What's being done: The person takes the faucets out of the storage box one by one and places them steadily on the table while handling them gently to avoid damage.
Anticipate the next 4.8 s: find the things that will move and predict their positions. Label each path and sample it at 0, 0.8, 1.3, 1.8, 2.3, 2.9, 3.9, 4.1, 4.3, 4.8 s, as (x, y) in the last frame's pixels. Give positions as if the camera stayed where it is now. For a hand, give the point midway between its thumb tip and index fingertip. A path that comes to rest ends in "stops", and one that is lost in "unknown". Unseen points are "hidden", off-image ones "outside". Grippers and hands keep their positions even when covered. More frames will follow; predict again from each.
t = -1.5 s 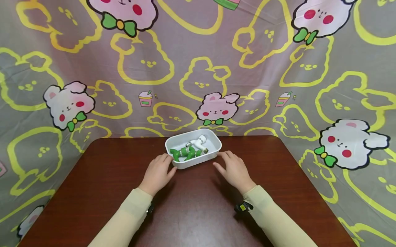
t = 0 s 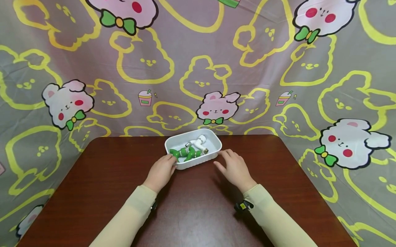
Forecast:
white plastic storage box: (193, 148) (193, 152) (193, 154) (193, 158) stops
left hand: (176, 165) (175, 170) (174, 174) (173, 178) (173, 180) (173, 180) (164, 167) (166, 168) stops

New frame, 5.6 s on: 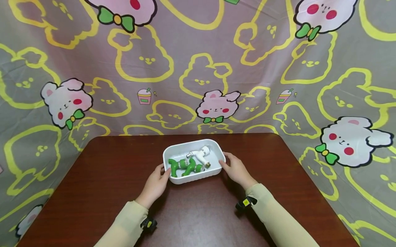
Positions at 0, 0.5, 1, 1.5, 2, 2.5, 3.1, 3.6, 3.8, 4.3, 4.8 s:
right hand: (221, 157) (221, 161) (222, 164) (222, 167) (224, 166) (226, 159) (223, 159) stops

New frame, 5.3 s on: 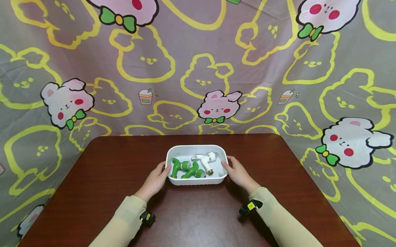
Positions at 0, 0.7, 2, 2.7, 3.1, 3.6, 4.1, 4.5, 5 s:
white plastic storage box: (197, 165) (196, 167) (197, 172) (198, 174) stops
left hand: (168, 164) (168, 167) (168, 172) (168, 175) (169, 175) (169, 177) (167, 176) (169, 170) (176, 173)
right hand: (223, 160) (223, 162) (224, 168) (225, 170) (225, 171) (225, 172) (227, 170) (232, 164) (229, 162)

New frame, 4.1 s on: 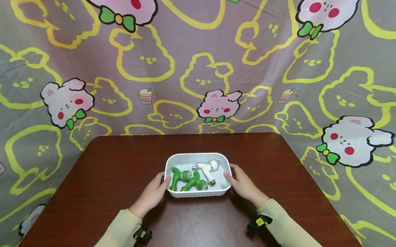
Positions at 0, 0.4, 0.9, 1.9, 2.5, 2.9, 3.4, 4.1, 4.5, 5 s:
left hand: (168, 175) (169, 170) (176, 172) (177, 177) stops
right hand: (227, 169) (232, 163) (229, 161) (218, 163) (208, 175) (203, 179) (199, 184) stops

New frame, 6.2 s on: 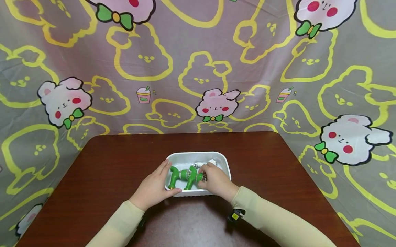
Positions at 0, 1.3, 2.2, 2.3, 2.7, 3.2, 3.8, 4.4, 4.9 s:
green faucet: (195, 176) (200, 164) (232, 141) (234, 141) (239, 145) (237, 154) (231, 158) stops
right hand: (199, 180) (204, 164) (240, 138) (243, 138) (247, 143) (243, 151) (238, 155) (235, 156) (234, 157)

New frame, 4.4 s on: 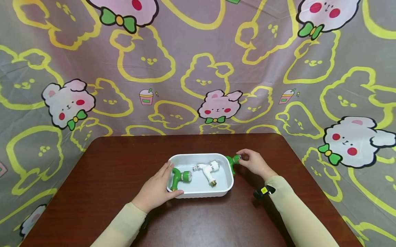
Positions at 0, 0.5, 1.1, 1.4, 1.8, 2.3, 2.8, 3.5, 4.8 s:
right hand: (238, 158) (237, 159) (237, 161) (237, 161) (237, 158) (238, 152) (234, 149) (224, 155) (210, 170)

